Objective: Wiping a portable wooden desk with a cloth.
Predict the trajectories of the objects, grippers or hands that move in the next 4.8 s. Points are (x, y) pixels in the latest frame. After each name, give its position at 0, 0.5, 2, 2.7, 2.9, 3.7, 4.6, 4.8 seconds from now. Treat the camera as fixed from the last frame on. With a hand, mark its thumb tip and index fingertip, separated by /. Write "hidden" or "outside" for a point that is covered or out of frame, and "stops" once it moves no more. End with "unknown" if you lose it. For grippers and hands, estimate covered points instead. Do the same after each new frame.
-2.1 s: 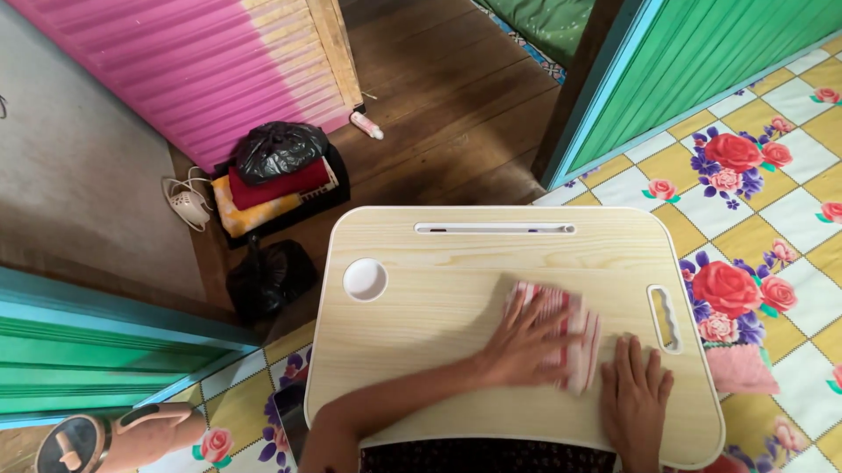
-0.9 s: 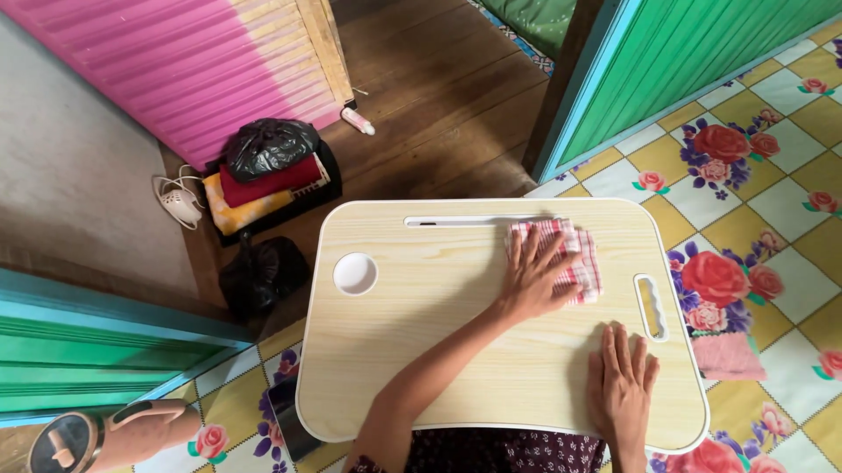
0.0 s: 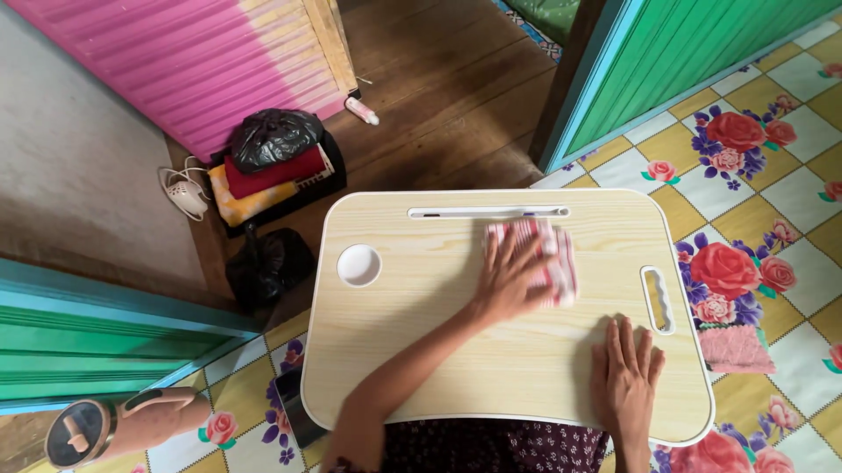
red and white checkered cloth: (531, 263) (534, 335) (533, 254) (475, 342) (456, 272) (451, 328) (446, 341) (418, 251)
left hand: (556, 295)/(556, 256) (555, 374)/(559, 332) (562, 285)/(557, 248) (502, 372)/(499, 334) (485, 299)/(481, 263) (478, 353)/(470, 318) (470, 373)/(466, 335) (448, 275)/(436, 245)

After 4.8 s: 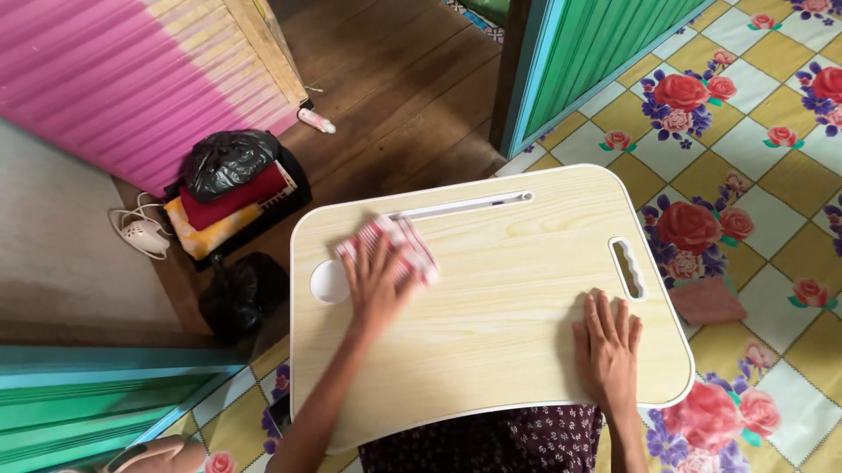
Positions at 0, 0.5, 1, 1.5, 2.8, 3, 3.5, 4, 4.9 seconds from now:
red and white checkered cloth: (388, 256) (395, 317) (339, 269) (376, 322) (376, 301) (366, 250) (416, 325) (362, 219) (388, 225)
left hand: (421, 275)/(406, 248) (423, 337)/(411, 306) (373, 283)/(357, 257) (408, 348)/(401, 317) (402, 322)/(395, 291) (397, 263)/(384, 235) (437, 348)/(436, 316) (397, 227)/(381, 202) (421, 238)/(409, 212)

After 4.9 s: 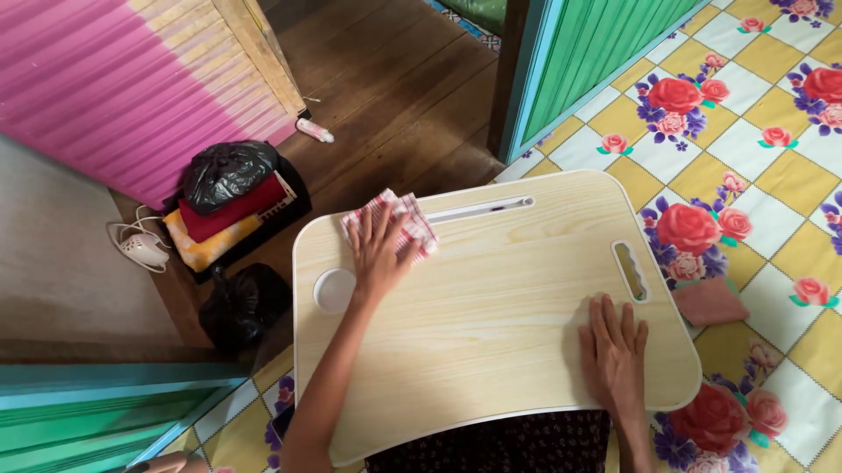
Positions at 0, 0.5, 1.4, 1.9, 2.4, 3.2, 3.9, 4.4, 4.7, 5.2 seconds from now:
red and white checkered cloth: (388, 231) (471, 331) (492, 321) (492, 218) (516, 330) (572, 232) (585, 203) (649, 338) (644, 278) (634, 308)
left hand: (422, 244)/(409, 218) (495, 361)/(490, 323) (512, 359)/(517, 327) (520, 235)/(515, 207) (524, 362)/(532, 338) (596, 258)/(598, 235) (609, 225)/(614, 195) (647, 379)/(677, 353) (659, 324)/(678, 290) (632, 358)/(656, 332)
right hand: (583, 330)/(597, 300) (583, 331)/(598, 300) (584, 328)/(596, 299) (584, 326)/(596, 296) (585, 328)/(596, 298) (583, 330)/(597, 301) (588, 331)/(585, 308) (547, 392)/(533, 362) (538, 370)/(542, 337) (538, 369)/(541, 336)

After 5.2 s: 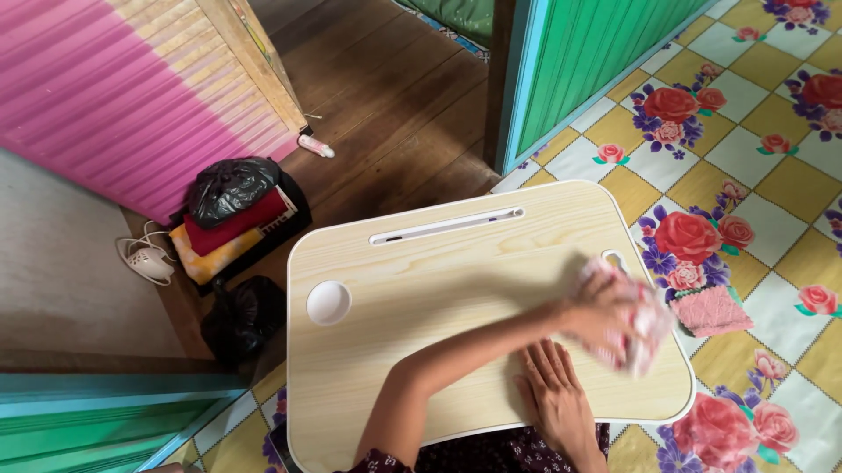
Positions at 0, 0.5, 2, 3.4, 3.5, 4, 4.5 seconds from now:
red and white checkered cloth: (621, 315) (564, 231) (544, 354) (517, 233) (519, 246) (537, 308) (528, 287)
left hand: (619, 367)/(643, 340) (589, 266)/(597, 249) (554, 402)/(572, 367) (547, 251)/(536, 220) (548, 269)/(539, 238) (567, 336)/(563, 301) (555, 318)/(553, 283)
right hand: (525, 378)/(527, 345) (521, 375)/(527, 341) (601, 340)/(609, 308) stops

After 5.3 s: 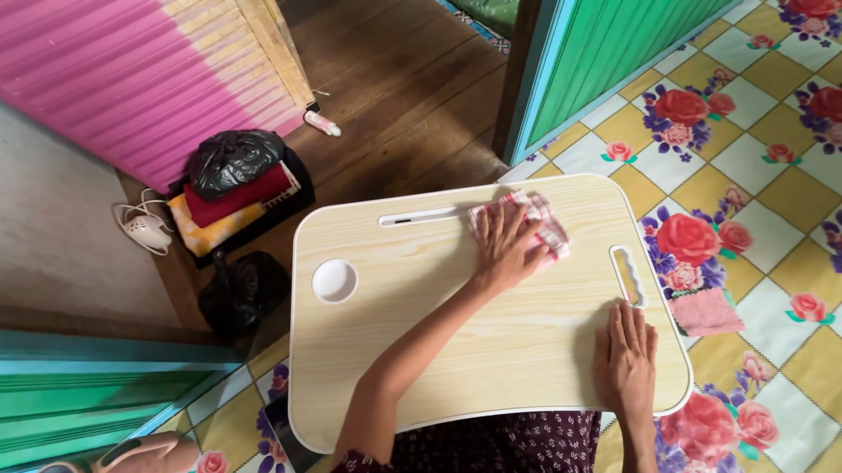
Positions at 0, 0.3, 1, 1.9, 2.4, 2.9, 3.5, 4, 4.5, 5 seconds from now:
red and white checkered cloth: (518, 231) (518, 365) (496, 246) (477, 251) (487, 279) (483, 258) (459, 229) (484, 322) (454, 225) (480, 330)
left hand: (548, 253)/(540, 226) (542, 393)/(545, 353) (526, 274)/(520, 243) (508, 280)/(500, 251) (513, 305)/(511, 278) (513, 285)/(505, 255) (489, 251)/(479, 220) (508, 340)/(500, 310) (482, 234)/(473, 209) (503, 358)/(503, 326)
right hand: (603, 330)/(619, 305) (602, 329)/(618, 305) (604, 331)/(620, 308) (602, 333)/(620, 308) (569, 312)/(568, 287) (562, 314)/(567, 287) stops

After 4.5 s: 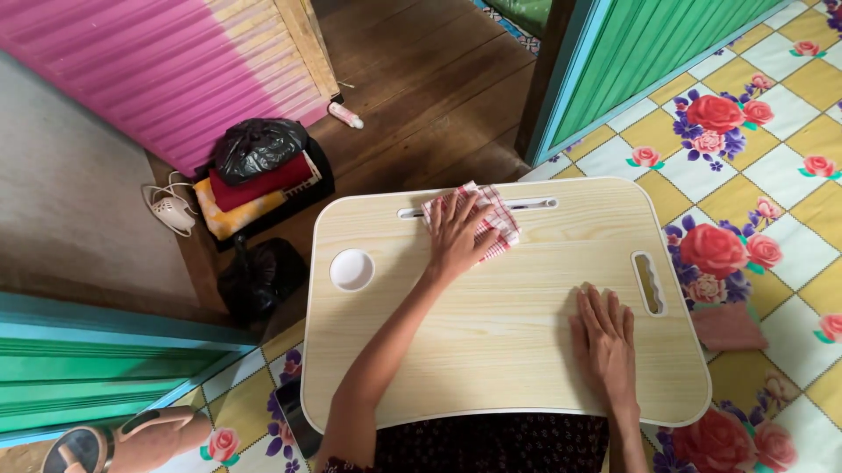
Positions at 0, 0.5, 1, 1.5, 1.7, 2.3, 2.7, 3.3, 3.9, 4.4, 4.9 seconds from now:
red and white checkered cloth: (470, 223) (491, 330) (451, 229) (465, 297) (443, 229) (474, 325) (437, 225) (462, 281) (464, 279) (436, 228) (467, 307)
left hand: (498, 234)/(490, 208) (513, 359)/(514, 327) (479, 242)/(469, 220) (490, 317)/(486, 293) (470, 245)/(463, 224) (498, 346)/(499, 313) (468, 221)/(455, 196) (489, 306)/(483, 279) (496, 310)/(484, 284) (464, 241)/(454, 225) (490, 327)/(484, 307)

